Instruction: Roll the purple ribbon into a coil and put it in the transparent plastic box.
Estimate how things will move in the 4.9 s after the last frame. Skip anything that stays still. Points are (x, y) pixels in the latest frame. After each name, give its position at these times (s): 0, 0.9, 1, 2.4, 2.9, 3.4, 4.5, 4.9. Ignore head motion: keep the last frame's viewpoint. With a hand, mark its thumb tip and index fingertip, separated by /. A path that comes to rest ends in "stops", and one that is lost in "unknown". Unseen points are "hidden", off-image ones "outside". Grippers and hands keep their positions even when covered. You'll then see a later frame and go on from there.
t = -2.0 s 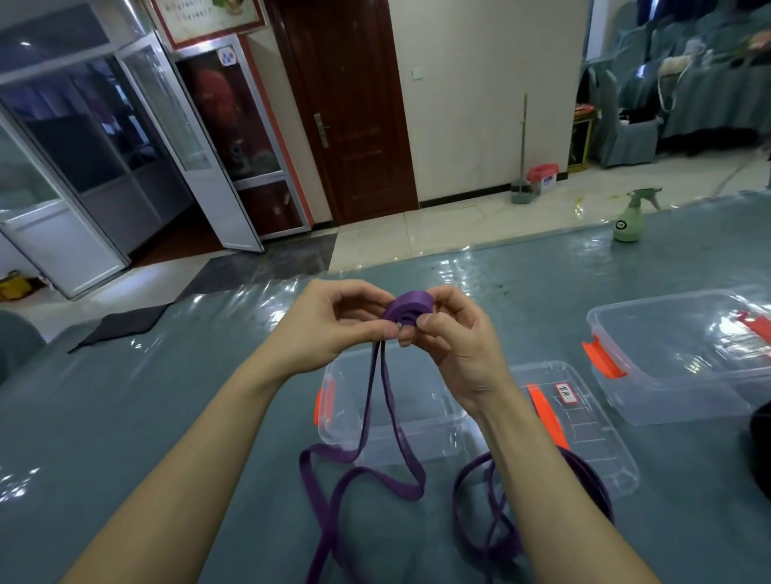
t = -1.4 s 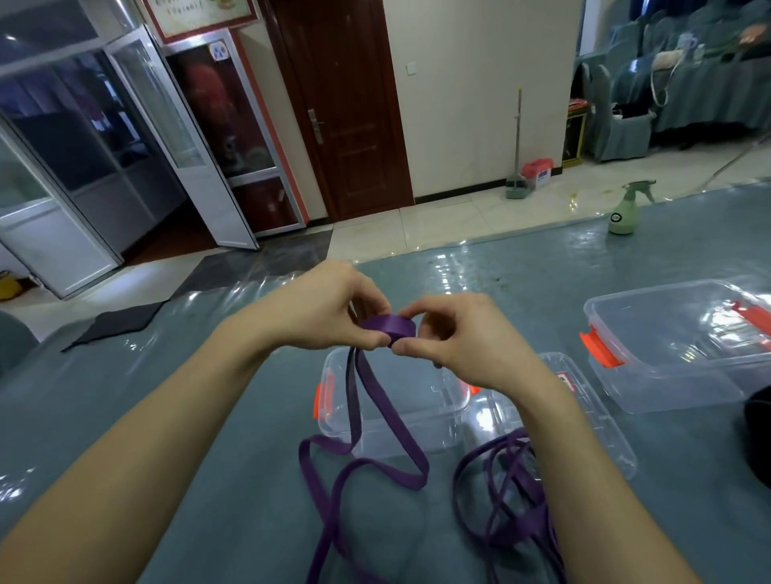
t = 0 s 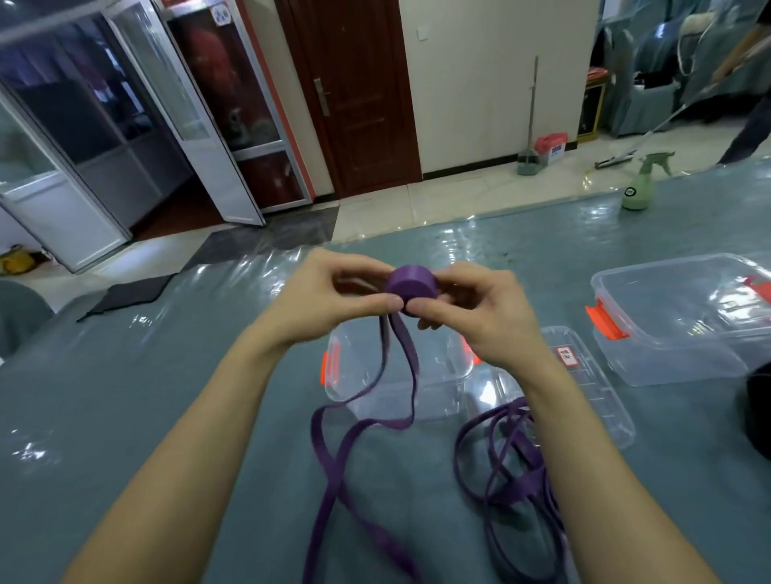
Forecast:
purple ribbon: (407, 293) (372, 340) (377, 330) (378, 366) (346, 379) (303, 399) (175, 174) (186, 193)
left hand: (398, 304)/(402, 277) (363, 362)/(364, 335) (373, 365)/(370, 332) (363, 399)/(368, 359) (340, 389)/(341, 361) (307, 408)/(309, 386) (148, 174)/(163, 148) (152, 194)/(173, 177)
right hand: (413, 306)/(417, 285) (380, 355)/(384, 326) (389, 338)/(391, 312) (397, 371)/(398, 346) (355, 395)/(361, 361) (311, 407)/(326, 389) (177, 202)/(189, 170) (184, 210)/(196, 191)

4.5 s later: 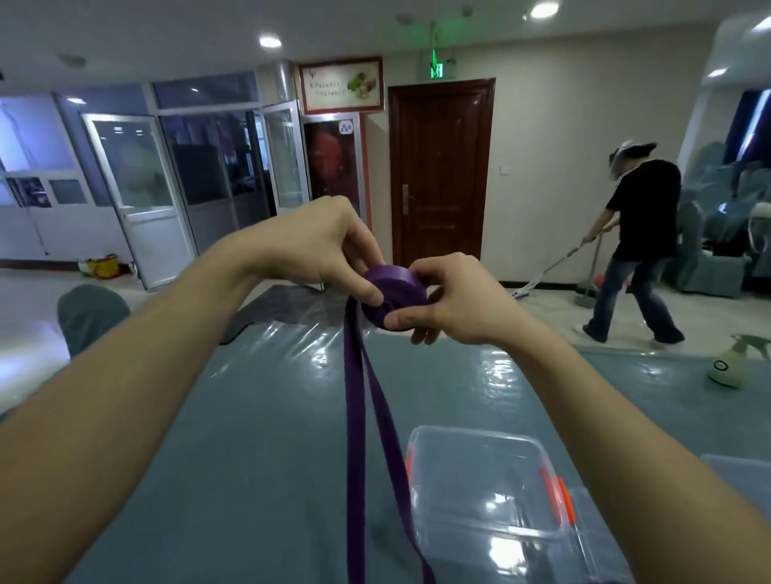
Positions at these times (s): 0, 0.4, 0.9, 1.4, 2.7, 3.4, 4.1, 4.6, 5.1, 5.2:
purple ribbon: (393, 299) (388, 311) (385, 366) (387, 341) (394, 370) (373, 396) (389, 360) (372, 403) (381, 371) (383, 363)
left hand: (381, 298)/(390, 278) (376, 313)/(375, 293) (379, 358)/(380, 343) (369, 349)/(377, 324) (377, 378)/(376, 360) (370, 396)/(375, 377) (372, 372)/(369, 353) (369, 408)/(369, 386) (359, 377)/(364, 358) (359, 372)/(362, 352)
right hand: (387, 321)/(397, 294) (387, 327)/(388, 307) (382, 377)/(388, 355) (395, 343)/(394, 330) (399, 388)/(387, 380) (377, 392)/(387, 385) (411, 370)/(407, 370) (382, 397)/(386, 394) (401, 368)/(401, 366) (406, 360)/(403, 359)

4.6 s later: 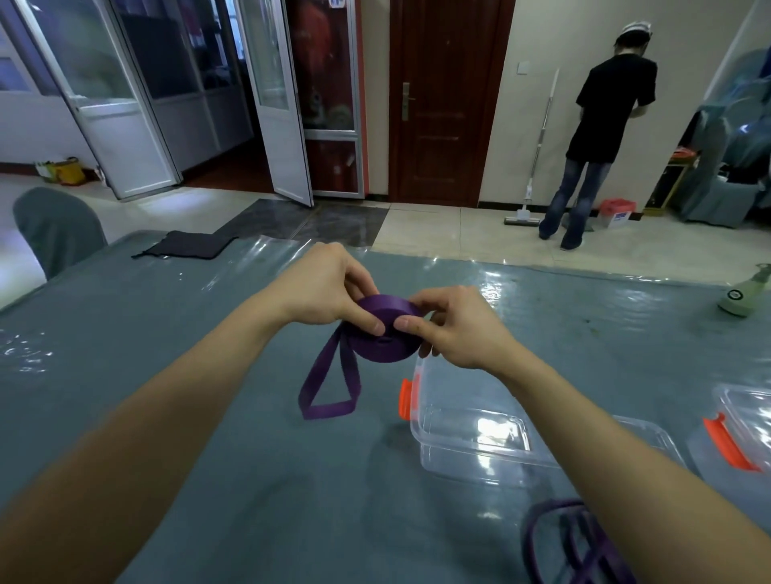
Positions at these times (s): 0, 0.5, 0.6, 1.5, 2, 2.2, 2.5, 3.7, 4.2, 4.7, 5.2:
purple ribbon: (385, 329) (398, 292) (402, 282) (375, 336) (396, 341) (398, 345) (398, 351) (381, 364) (377, 369) (383, 363) (405, 360)
left hand: (383, 334)/(382, 309) (372, 299)/(377, 276) (374, 293)/(374, 268) (374, 337)/(373, 317) (335, 370)/(347, 336) (326, 392)/(335, 367) (291, 337)/(288, 326) (366, 374)/(372, 347) (367, 375)/(370, 354) (376, 340)/(380, 327) (382, 366)/(386, 347)
right hand: (398, 322)/(401, 318) (422, 289)/(420, 287) (431, 280)/(423, 278) (383, 334)/(388, 325) (411, 337)/(410, 336) (412, 339)/(411, 338) (409, 348)/(409, 347) (384, 361)/(391, 355) (379, 378)/(386, 364) (387, 364)/(392, 356) (412, 382)/(416, 356)

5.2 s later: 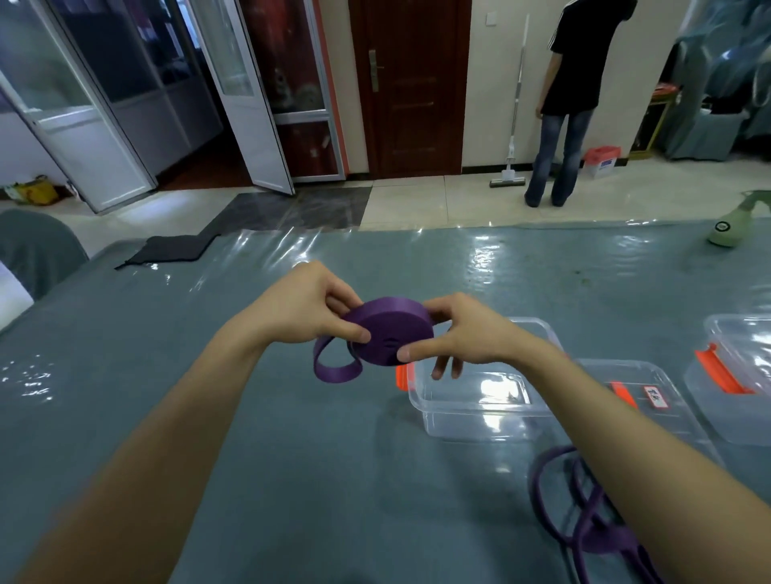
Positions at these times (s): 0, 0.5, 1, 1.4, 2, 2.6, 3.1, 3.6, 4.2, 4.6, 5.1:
purple ribbon: (389, 331) (430, 368) (470, 415) (505, 406) (512, 392) (502, 393) (510, 362) (509, 355) (484, 352) (472, 374) (465, 393)
left hand: (367, 340)/(369, 321) (413, 364)/(420, 337) (475, 419)/(460, 395) (525, 388)/(517, 353) (511, 357)/(496, 341) (509, 378)/(507, 341) (512, 314)/(508, 311) (499, 341)/(494, 320) (473, 339)/(469, 323) (441, 364)/(453, 360) (445, 385)/(455, 384)
right hand: (398, 351)/(401, 326) (445, 370)/(447, 353) (489, 440)/(486, 409) (523, 416)/(516, 398) (542, 399)/(521, 383) (560, 384)/(531, 376) (522, 377)/(520, 354) (522, 366)/(522, 353) (484, 384)/(504, 334) (479, 401)/(497, 360) (477, 417)/(491, 383)

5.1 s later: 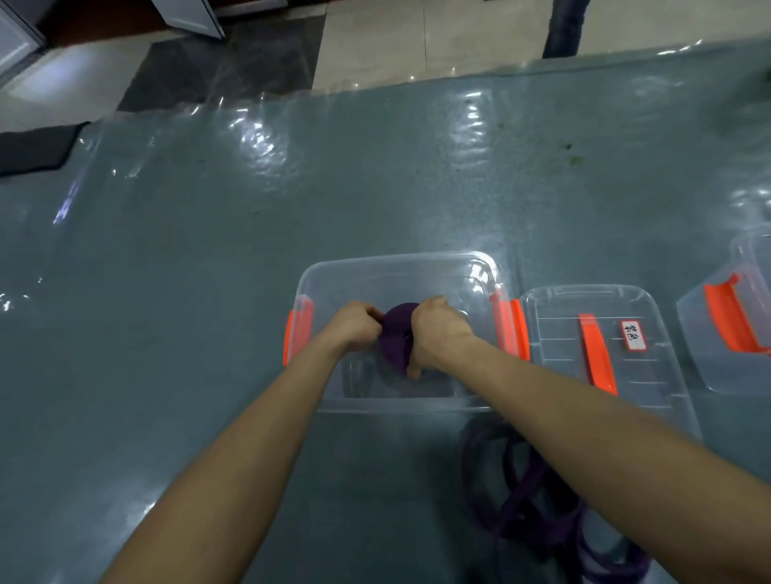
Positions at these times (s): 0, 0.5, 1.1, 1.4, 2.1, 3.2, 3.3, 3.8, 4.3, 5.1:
purple ribbon: (536, 503) (536, 503) (536, 503) (536, 503) (519, 496) (230, 522) (235, 519) outside outside hidden
left hand: (369, 333)/(384, 328) (386, 335)/(381, 325) (392, 321)/(369, 334) (423, 394)/(403, 363) (490, 567)/(490, 507) (182, 547)/(171, 523) (190, 554)/(175, 530) outside outside unknown
right hand: (406, 373)/(430, 322) (402, 383)/(421, 342) (571, 380)/(562, 368) (593, 483)/(675, 495) (543, 583)/(558, 580) (188, 571)/(236, 535) (203, 559)/(252, 509) outside unknown

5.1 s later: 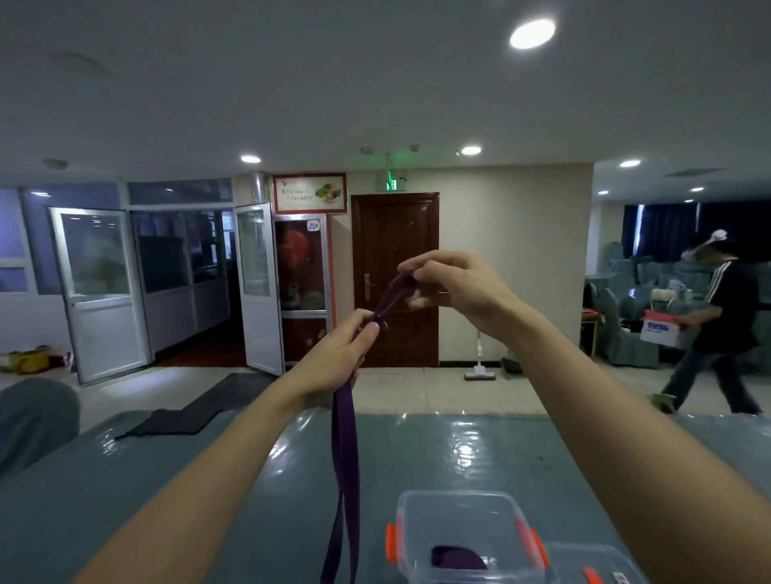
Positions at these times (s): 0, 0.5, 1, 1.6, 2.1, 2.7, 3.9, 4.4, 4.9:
purple ribbon: (349, 391) (351, 384) (380, 367) (379, 394) (377, 415) (371, 405) (371, 461) (377, 451) (372, 476)
left hand: (377, 320)/(390, 329) (373, 367)/(384, 358) (381, 360)/(388, 345) (380, 407)/(380, 387) (381, 422)/(383, 404) (367, 418)/(374, 391) (376, 469)/(380, 446) (377, 469)/(378, 443) (377, 492)/(376, 470)
right hand: (414, 275)/(402, 270) (416, 334)/(403, 337) (406, 331)/(394, 330) (414, 398)/(400, 375) (389, 426)/(388, 401) (381, 411)/(381, 397) (379, 472)/(379, 462) (386, 466)/(389, 453) (384, 487)/(383, 468)

